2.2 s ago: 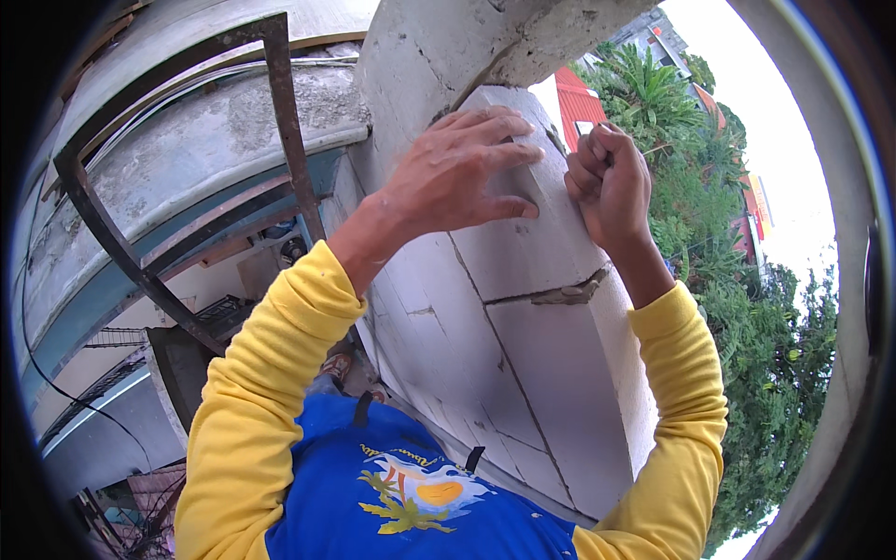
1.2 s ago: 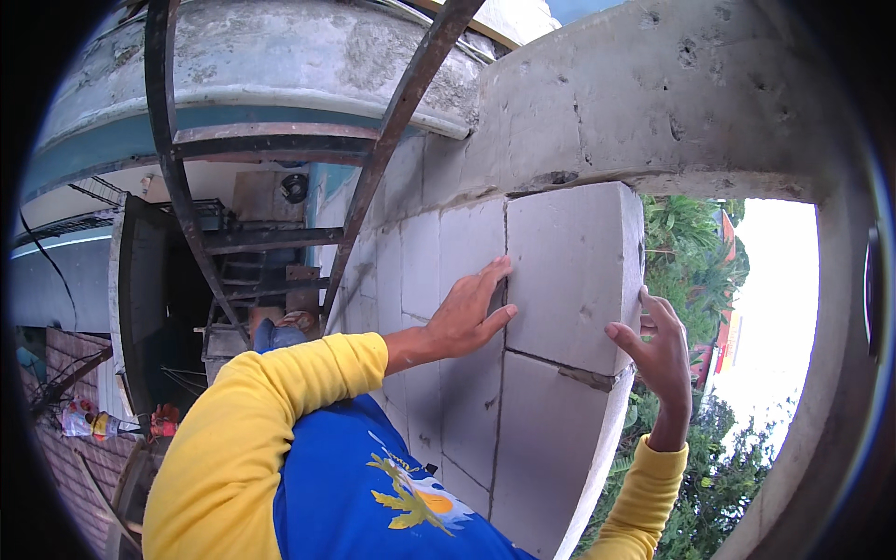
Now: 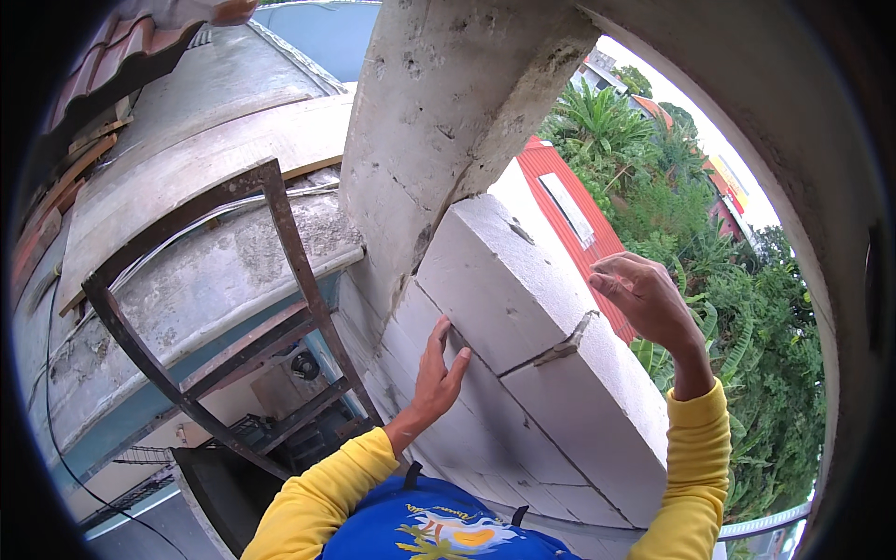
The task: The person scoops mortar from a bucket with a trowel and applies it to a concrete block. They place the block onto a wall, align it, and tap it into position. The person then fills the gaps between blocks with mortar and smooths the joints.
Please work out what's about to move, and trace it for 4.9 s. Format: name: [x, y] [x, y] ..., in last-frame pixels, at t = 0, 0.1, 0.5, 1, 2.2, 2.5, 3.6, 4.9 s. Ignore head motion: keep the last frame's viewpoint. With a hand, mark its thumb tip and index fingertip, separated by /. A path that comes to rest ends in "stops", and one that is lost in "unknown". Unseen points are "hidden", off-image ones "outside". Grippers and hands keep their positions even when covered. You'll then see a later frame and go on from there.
steel trowel with wooden handle: hidden hidden hidden hidden [458, 552] [453, 544] outside [636, 363]
left hand: [466, 351]/[447, 321] [465, 352]/[446, 321] [461, 350]/[445, 318] [444, 346]/[435, 316] [386, 408]/[379, 399] [386, 414]/[377, 401] [388, 442]/[390, 441] [232, 318]/[223, 311]
right hand: [595, 282]/[598, 273] [606, 281]/[607, 280] [639, 360]/[645, 339] [582, 443]/[608, 420] [434, 554]/[434, 555] [446, 546]/[444, 546] outside [617, 462]/[626, 429]

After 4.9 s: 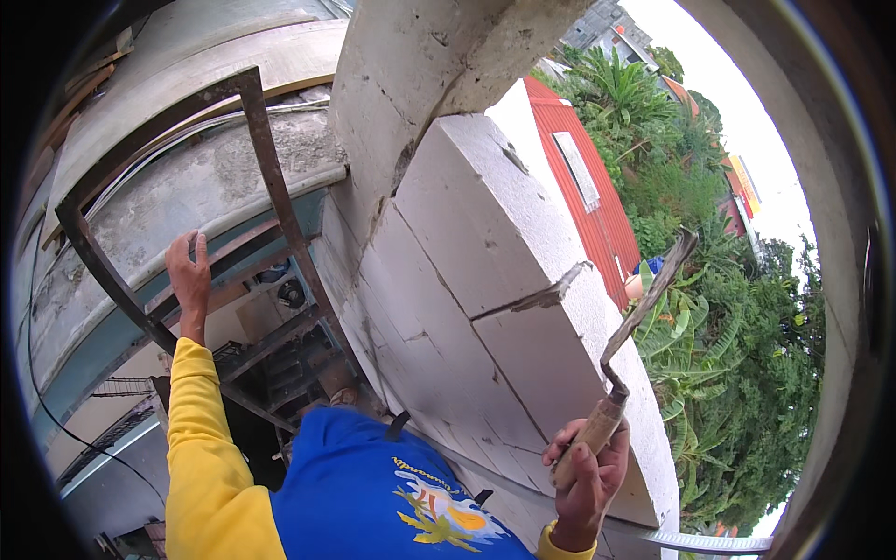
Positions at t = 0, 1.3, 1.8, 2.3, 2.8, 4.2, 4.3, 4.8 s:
steel trowel with wooden handle: [626, 332] [456, 176] [403, 250] [456, 176] [629, 201] [543, 116] [564, 111] [534, 121]
left hand: [202, 237]/[194, 230] [174, 249]/[158, 242] stops
right hand: [586, 443]/[602, 405] [395, 204]/[404, 209] [344, 285]/[352, 284] [401, 203]/[402, 210] [613, 278]/[627, 260] [567, 145]/[570, 131] [582, 144]/[585, 135] [549, 147]/[554, 134]

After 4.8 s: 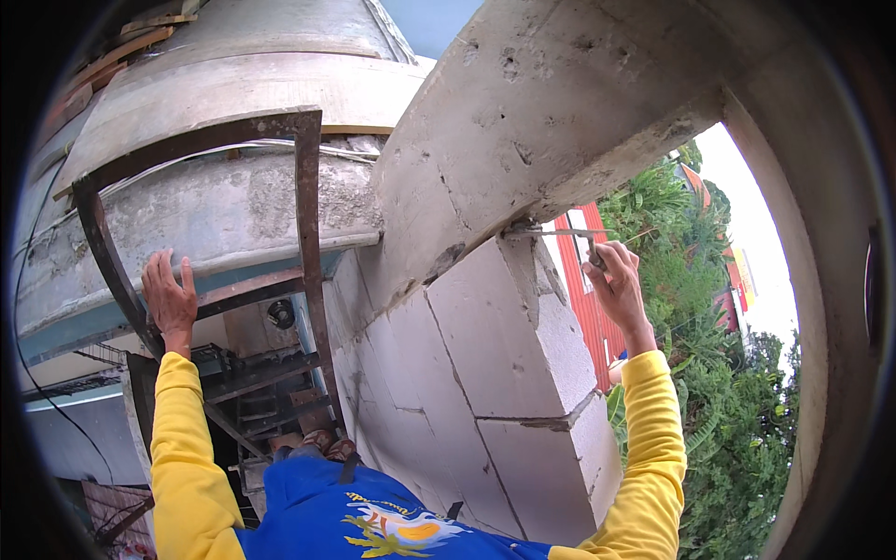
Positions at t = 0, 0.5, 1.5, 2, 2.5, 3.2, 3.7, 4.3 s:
steel trowel with wooden handle: [575, 237] [591, 219] [591, 227] [632, 246] [519, 314] [421, 312] [383, 378] [422, 353]
right hand: [584, 266]/[591, 254] [599, 251]/[607, 238] [593, 263]/[601, 250] [653, 285]/[645, 290] [517, 381]/[514, 374] [385, 345]/[390, 349] [366, 413]/[376, 409] [392, 384]/[402, 385]

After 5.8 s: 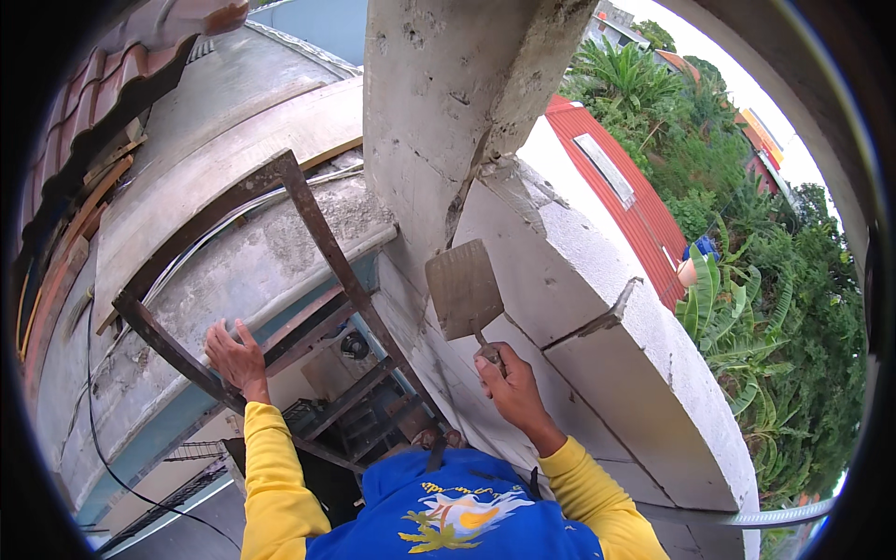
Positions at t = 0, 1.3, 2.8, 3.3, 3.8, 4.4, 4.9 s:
steel trowel with wooden handle: [472, 314] [673, 119] [642, 120] [637, 129] [629, 106] [585, 212] [565, 218]
left hand: [238, 326]/[221, 323] [597, 288]/[541, 244] unknown
right hand: [477, 363]/[479, 361] [660, 182]/[654, 168] [619, 165]/[617, 158] [618, 177]/[612, 161] [625, 178]/[623, 159] [623, 202]/[630, 223] [593, 216]/[616, 229]

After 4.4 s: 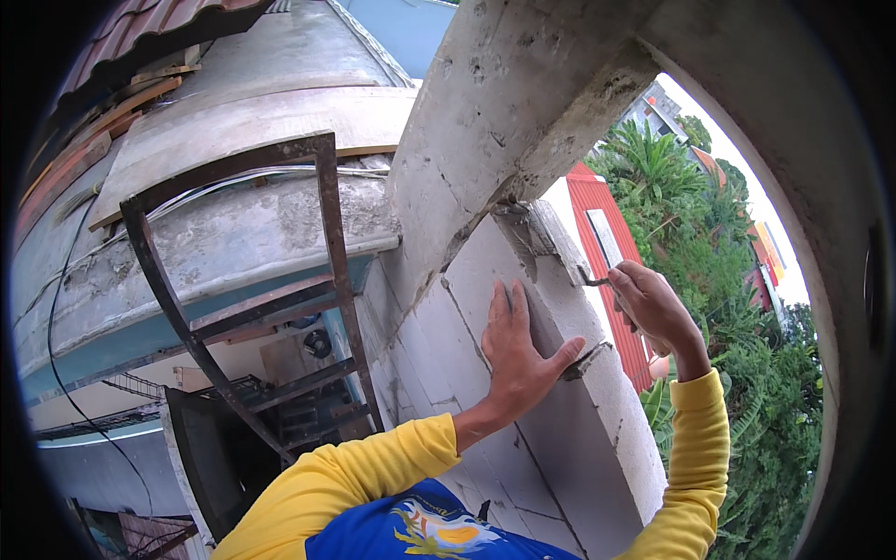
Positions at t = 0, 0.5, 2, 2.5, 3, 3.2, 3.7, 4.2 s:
steel trowel with wooden handle: [577, 270] [557, 270] [492, 278] [466, 277] [456, 278] [429, 314] [408, 353] [410, 361]
right hand: [614, 269]/[615, 290] [583, 273]/[601, 291] [479, 313]/[499, 311] [452, 310]/[465, 313] [427, 310]/[439, 314] [404, 335]/[418, 341] [390, 380]/[404, 380] [397, 386]/[412, 385]

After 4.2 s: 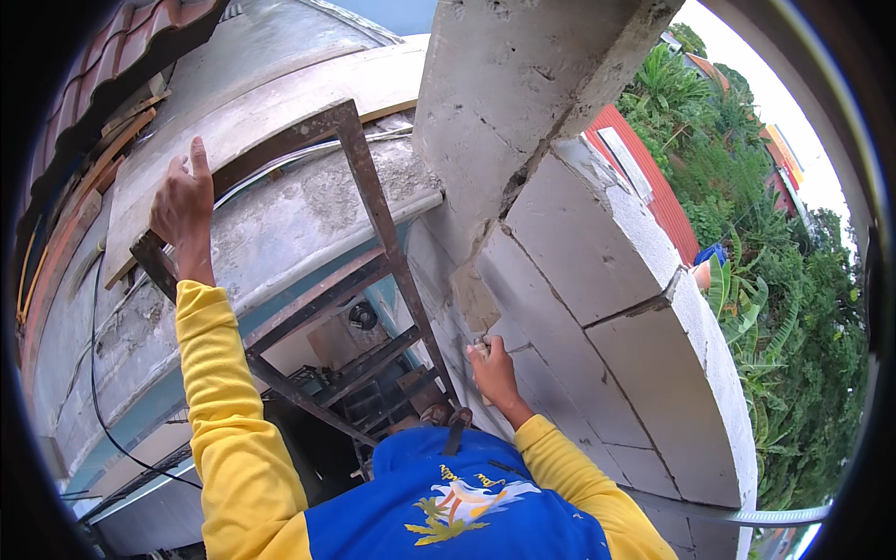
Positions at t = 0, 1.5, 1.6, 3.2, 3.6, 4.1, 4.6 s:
steel trowel with wooden handle: [479, 316] [568, 375] [565, 376] [623, 324] [533, 322] [646, 274] [590, 310]
right hand: [471, 345]/[485, 340] [550, 408]/[557, 399] [551, 412]/[558, 403] [570, 332]/[569, 327] [492, 343]/[488, 342] [606, 309]/[589, 303] [578, 393]/[588, 372]

